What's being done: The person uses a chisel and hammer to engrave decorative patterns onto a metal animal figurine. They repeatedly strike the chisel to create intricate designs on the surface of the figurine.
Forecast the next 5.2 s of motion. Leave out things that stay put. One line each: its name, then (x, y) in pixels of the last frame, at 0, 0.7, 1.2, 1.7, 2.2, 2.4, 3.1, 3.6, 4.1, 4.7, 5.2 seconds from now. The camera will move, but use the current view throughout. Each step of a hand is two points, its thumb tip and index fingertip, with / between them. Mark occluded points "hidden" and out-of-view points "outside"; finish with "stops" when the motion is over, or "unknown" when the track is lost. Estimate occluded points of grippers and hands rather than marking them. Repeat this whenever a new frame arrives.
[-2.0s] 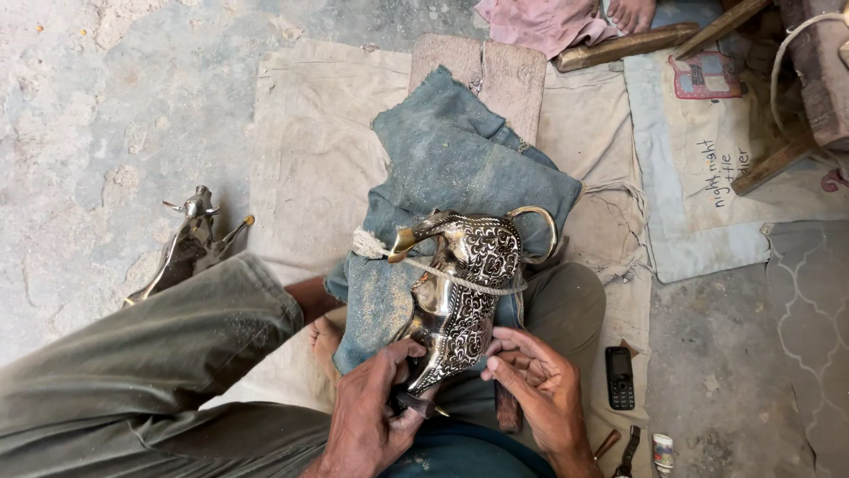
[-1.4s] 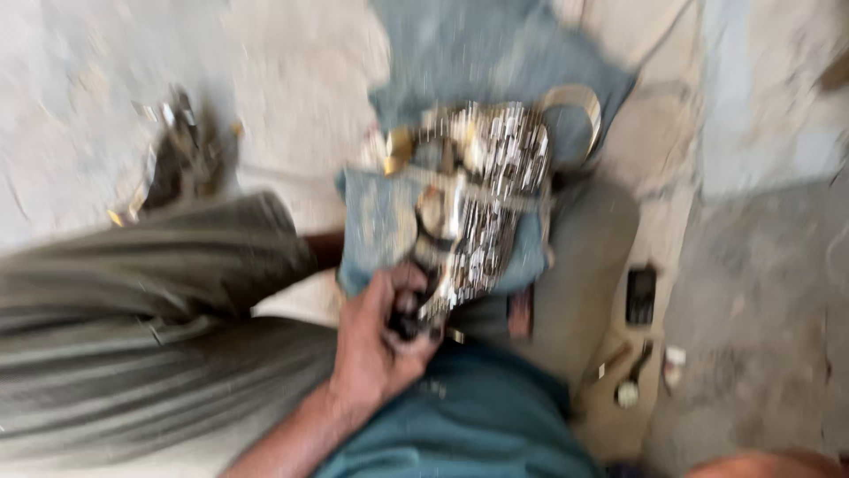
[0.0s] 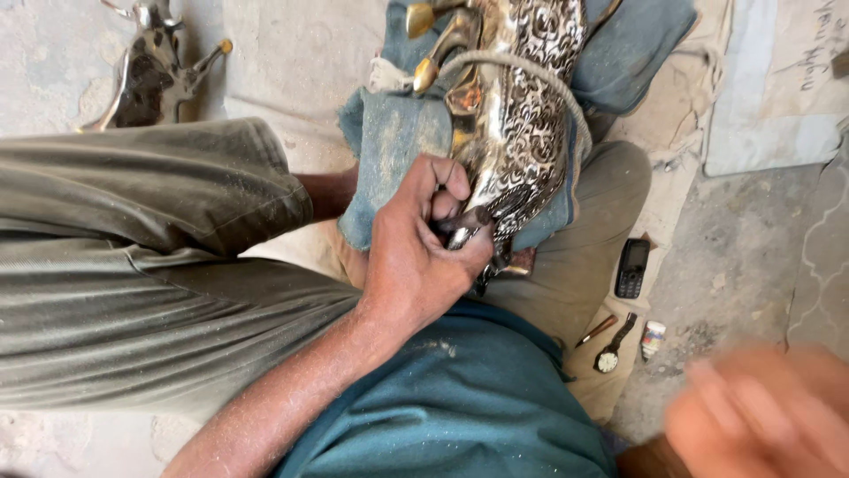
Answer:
engraved metal bull figurine: (517, 122) (475, 135) (488, 98) (557, 133) (584, 134) (596, 130) (504, 154) (484, 172) (479, 173) (478, 162) (486, 218)
small steel chisel: (467, 223) hidden hidden hidden (466, 211) (438, 207) (349, 196) (293, 188) (340, 139) (344, 149) (352, 192)
dark wooden mallet stick: (520, 262) (520, 262) (520, 262) (520, 262) (520, 262) (520, 262) (520, 262) (520, 262) (520, 262) (567, 233) (596, 229)
blue denim cloth pad: (424, 100) (424, 100) (424, 100) (424, 100) (424, 100) (424, 100) (424, 100) (454, 77) (450, 77) (442, 83) (447, 137)
left hand: (484, 230)/(462, 195) (541, 224)/(534, 200) (502, 218)/(500, 203) (550, 303)/(559, 279) (501, 246)/(468, 182) (529, 257)/(523, 177) (492, 307)/(493, 240) (323, 158)/(345, 142) (373, 134)/(382, 135) (372, 158)/(383, 172) (371, 187)/(384, 191)
right hand: (710, 355)/outside (518, 227)/(544, 182) (485, 263)/(487, 227) (606, 208)/(634, 162) (561, 222)/(585, 250) (563, 211)/(593, 246) (527, 243)/(532, 247) (547, 181)/(547, 159) (545, 174)/(546, 158) (565, 207)/(546, 193) (557, 253)/(546, 238)

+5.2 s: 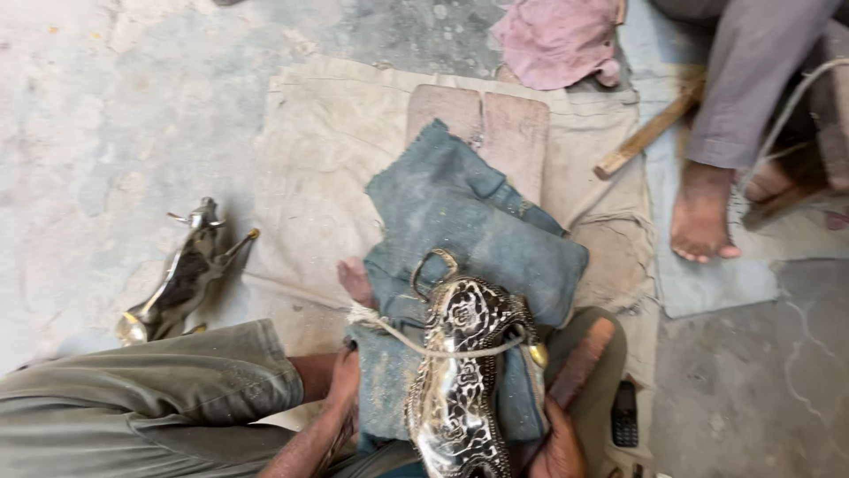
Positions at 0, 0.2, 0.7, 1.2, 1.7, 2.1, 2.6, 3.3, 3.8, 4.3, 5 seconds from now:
small steel chisel: (350, 345) (314, 319) (457, 244) (542, 265) (546, 283) (553, 284) (551, 278) (556, 279) (561, 287) (493, 276) (508, 278)
dark wooden mallet stick: (573, 378) (577, 383) (601, 400) (666, 387) (671, 335) (627, 340) (628, 336) (654, 330) (701, 366) (719, 407) (656, 261)
blue denim cloth pad: (431, 299) (451, 273) stops
left hand: (367, 340)/(380, 341) (324, 319)/(329, 322) (461, 265)/(474, 244) (525, 297)/(545, 262) (526, 311)/(554, 261) (530, 313)/(557, 268) (531, 312)/(562, 258) (534, 311)/(570, 269) (535, 315)/(574, 272) (497, 316)/(481, 287) (501, 318)/(500, 266)
right hand: (547, 399)/(535, 383) (546, 410)/(544, 376) (574, 438)/(576, 417) (606, 425)/(618, 383) (623, 374)/(632, 342) (633, 383)/(638, 351) (636, 387)/(637, 356) (642, 385)/(647, 352) (645, 369)/(661, 332) (674, 379)/(688, 355) (701, 337)/(671, 317)

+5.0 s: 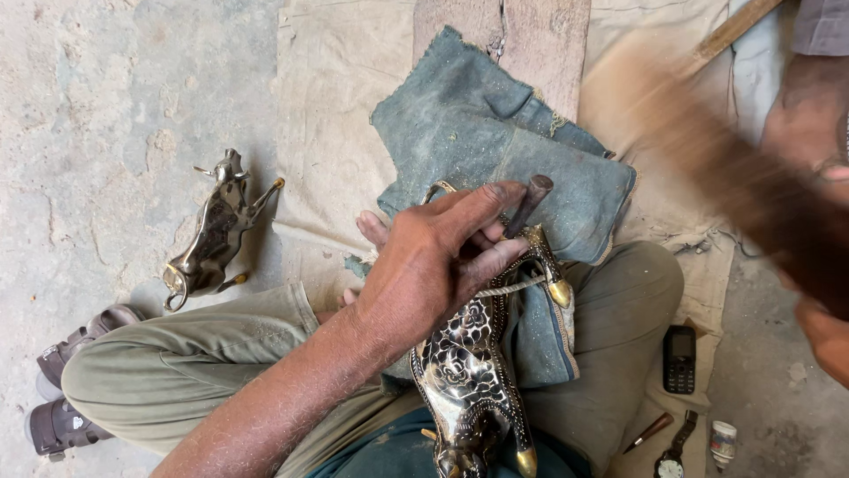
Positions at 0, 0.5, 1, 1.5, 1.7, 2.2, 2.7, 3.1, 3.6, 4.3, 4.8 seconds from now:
small steel chisel: (528, 206) (534, 212) (540, 218) (543, 229) (544, 230) (533, 233) (529, 259) (536, 264) (538, 272) (552, 273) (561, 279)
dark wooden mallet stick: (736, 179) (701, 216) (817, 171) (710, 256) (715, 258) (692, 238) (706, 296) (746, 323) (694, 339) (769, 360) (723, 354)
left hand: (520, 254)/(517, 191) (521, 258)/(527, 192) (528, 262)/(539, 196) (531, 262)/(552, 200) (530, 262)/(555, 199) (524, 268)/(538, 214) (508, 287)/(522, 240) (512, 292)/(535, 245) (520, 295)/(548, 248) (525, 298)/(565, 255) (527, 292)/(572, 258)
right hand: (788, 271)/(749, 247) (774, 272)/(746, 260) (775, 290)/(751, 262) (767, 310)/(758, 276) (768, 322)/(764, 286) (711, 323)/(730, 262) (704, 378)/(746, 336) (690, 393)/(731, 358) (707, 405)/(741, 373) (704, 405)/(736, 386) (711, 414)/(743, 396)

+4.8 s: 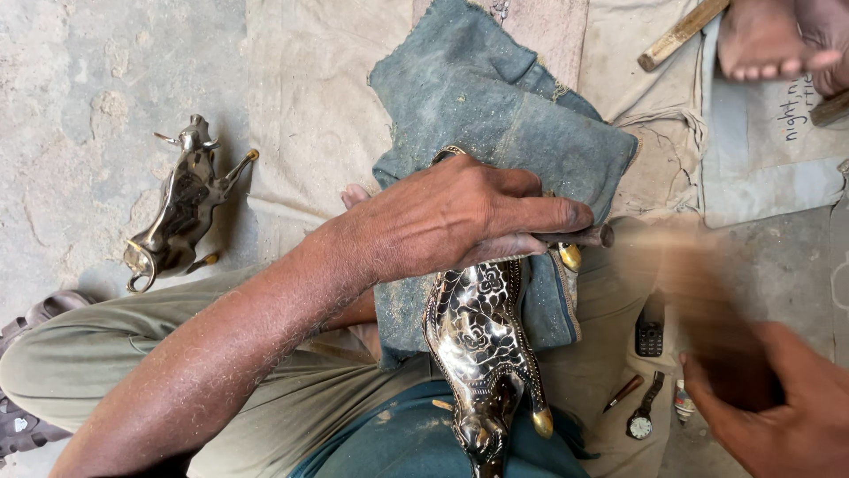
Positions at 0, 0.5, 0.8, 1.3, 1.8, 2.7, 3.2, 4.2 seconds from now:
small steel chisel: (578, 238) (569, 234) (524, 193) (537, 195) (539, 200) (552, 203) (556, 206) (458, 197)
dark wooden mallet stick: (703, 312) (684, 271) (772, 240) (797, 173) (705, 249) (709, 218) (798, 237) (702, 114)
left hand: (544, 252)/(589, 217) (542, 252)/(579, 211) (520, 240)/(520, 185) (521, 237)/(530, 179) (528, 237)/(539, 178) (530, 240)/(554, 183) (535, 241)/(560, 184) (485, 228)/(455, 184)
right hand: (692, 366)/(721, 348) (671, 342)/(701, 320) (667, 306)/(699, 273) (733, 328)/(744, 297) (721, 332)/(744, 281) (702, 312)/(734, 300) (700, 335)/(736, 307) (746, 272)/(754, 231)

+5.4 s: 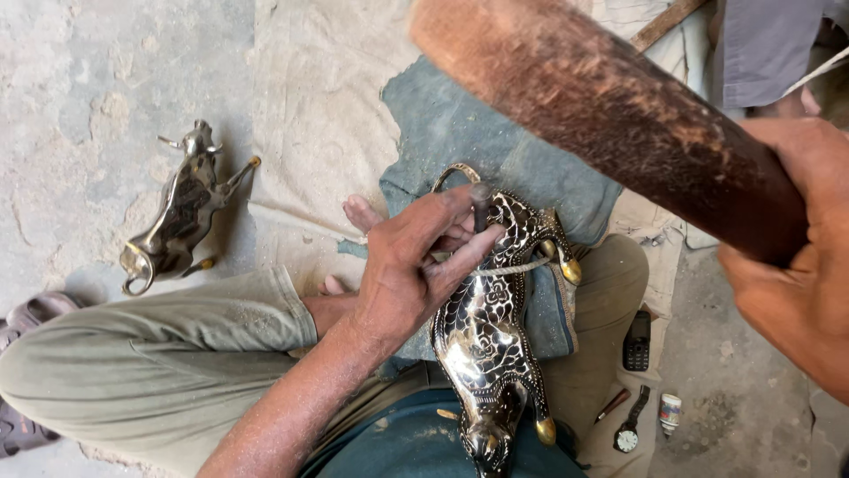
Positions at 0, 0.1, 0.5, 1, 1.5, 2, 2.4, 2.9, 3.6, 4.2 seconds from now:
small steel chisel: (480, 208) (478, 222) (480, 221) (482, 209) (473, 191) (486, 201) (491, 202) (492, 210) (499, 206) (504, 211)
dark wooden mallet stick: (617, 119) (600, 202) (601, 201) (591, 146) (623, 141) (663, 170) (764, 117) (676, 195) (825, 122) (841, 228)
left hand: (492, 239)/(478, 197) (491, 239)/(477, 199) (490, 242)/(475, 208) (491, 242)/(483, 192) (484, 235)/(473, 175) (492, 246)/(486, 190) (495, 240)/(491, 196) (495, 238)/(498, 190) (497, 236)/(502, 190) (493, 240)/(505, 194)
right hand: (727, 228)/(704, 159) (740, 243)/(702, 174) (733, 236)/(704, 184) (718, 228)/(690, 174) (692, 223)/(703, 182) (837, 269)/(813, 250) (831, 277)/(802, 259) (839, 279)/(811, 262) (778, 312)/(782, 295) (760, 270)/(762, 240)

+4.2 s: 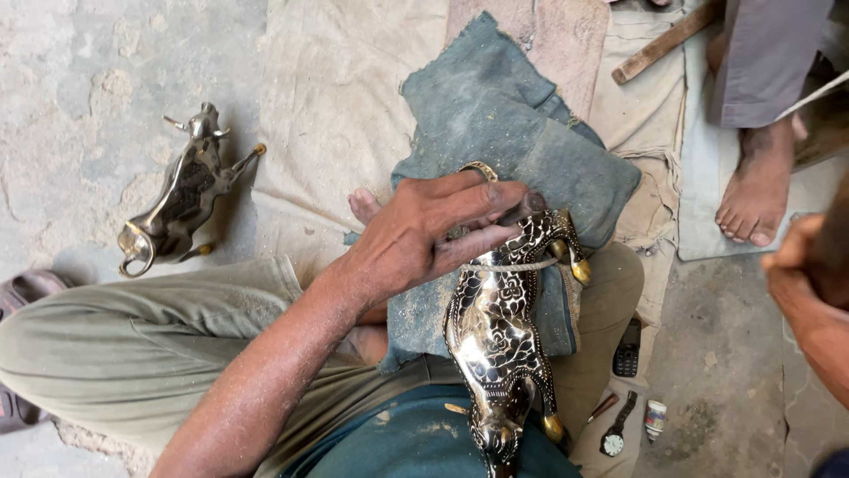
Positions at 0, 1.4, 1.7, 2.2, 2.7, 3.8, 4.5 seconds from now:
small steel chisel: (523, 210) (521, 191) (523, 181) (524, 175) (526, 179) (520, 187) (491, 155)
dark wooden mallet stick: (833, 246) (680, 217) (685, 203) (808, 112) hidden hidden hidden
left hand: (510, 239)/(525, 193) (516, 224)/(527, 166) (514, 220)/(523, 168) (514, 220)/(526, 163) (514, 221)/(527, 163) (513, 223)/(524, 169) (508, 197)/(513, 151)
right hand: (755, 282)/(758, 254) (749, 281)/(761, 256) (752, 274)/(764, 248) (753, 267)/(766, 241) (761, 273)/(776, 248) (772, 276)/(788, 246) (749, 288)/(765, 253)

